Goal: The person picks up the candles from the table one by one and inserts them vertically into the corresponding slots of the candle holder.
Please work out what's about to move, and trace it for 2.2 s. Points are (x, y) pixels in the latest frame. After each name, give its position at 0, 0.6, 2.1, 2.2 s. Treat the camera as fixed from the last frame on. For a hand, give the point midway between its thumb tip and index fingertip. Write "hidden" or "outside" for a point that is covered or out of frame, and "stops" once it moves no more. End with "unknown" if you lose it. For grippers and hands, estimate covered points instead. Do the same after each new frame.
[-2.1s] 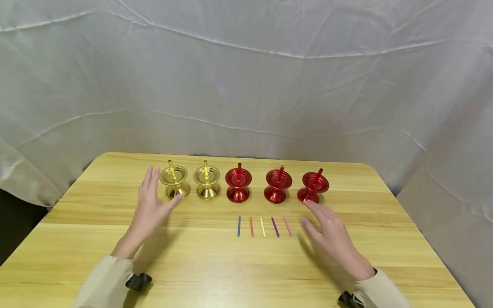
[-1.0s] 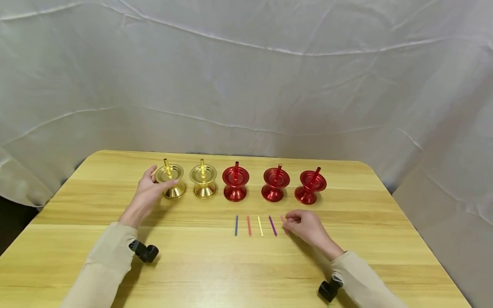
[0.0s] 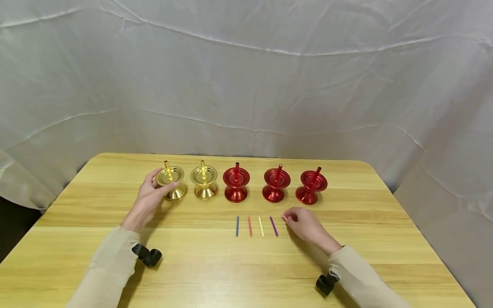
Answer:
pink candle: (287, 220) (279, 208) (215, 164) (210, 158)
right hand: (286, 219) (278, 207) (214, 160) (210, 157)

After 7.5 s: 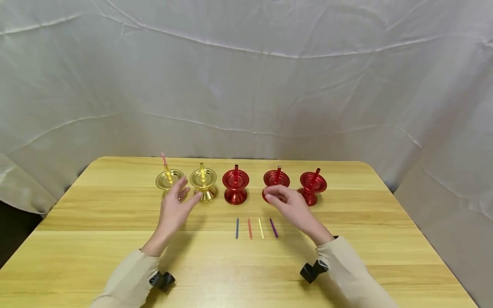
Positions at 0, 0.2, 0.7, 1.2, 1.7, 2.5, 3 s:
purple candle: (274, 228) (274, 228) (274, 228) (274, 228) (273, 227) (267, 216) (253, 195)
left hand: (194, 184) (196, 183) (199, 178) (204, 176) stops
right hand: (266, 193) (270, 203) (274, 214) (274, 224) (271, 226) (267, 213) (253, 190)

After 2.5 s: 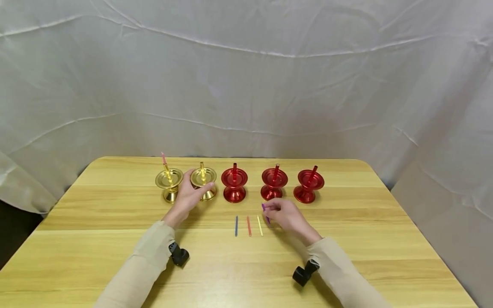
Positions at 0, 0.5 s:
purple candle: (266, 213) (252, 193)
right hand: (265, 210) (252, 188)

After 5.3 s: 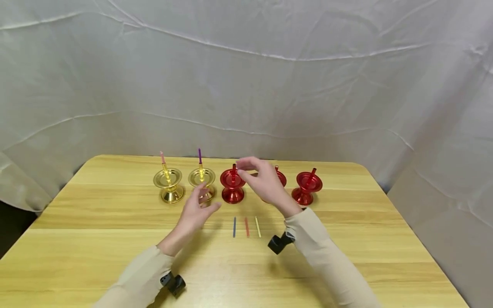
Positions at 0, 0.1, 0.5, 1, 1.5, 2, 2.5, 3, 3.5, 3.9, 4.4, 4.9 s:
yellow candle: (258, 227) (258, 227) (258, 227) (258, 227) (258, 227) (258, 227) (258, 221) (255, 200) (248, 165) (239, 155) (236, 155) (234, 160)
left hand: (214, 192) (219, 191) (226, 185) (233, 180) (235, 178) stops
right hand: (238, 167) (243, 173) (257, 196) (263, 212) (259, 223) (259, 228) (258, 222) (255, 196) (248, 164) (239, 153) (237, 152) (235, 159)

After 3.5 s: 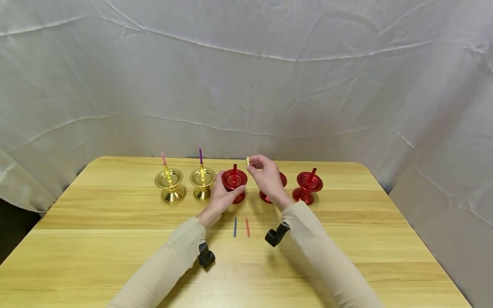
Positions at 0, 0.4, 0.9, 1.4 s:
yellow candle: (248, 165) (239, 155) (237, 155) (234, 160)
right hand: (249, 164) (240, 153) (237, 152) (236, 159)

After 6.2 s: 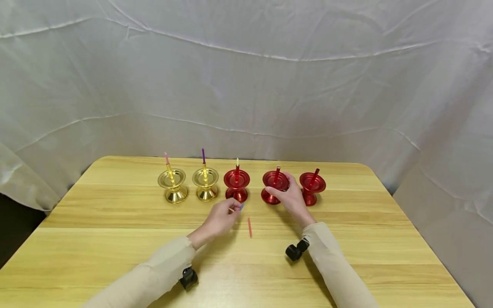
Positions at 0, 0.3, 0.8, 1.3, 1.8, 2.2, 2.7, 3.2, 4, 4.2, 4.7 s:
blue candle: (240, 210) (248, 199) (263, 177) (275, 160) (279, 159) stops
left hand: (242, 210) (251, 198) (265, 175) (277, 159) (282, 156) (282, 157) (283, 159) (279, 162) (268, 174) (263, 183) (250, 197)
right hand: (277, 179) (278, 180) (277, 180) (277, 179) (277, 179) (277, 179) (278, 179) (278, 180) (286, 189) (292, 191) (317, 178)

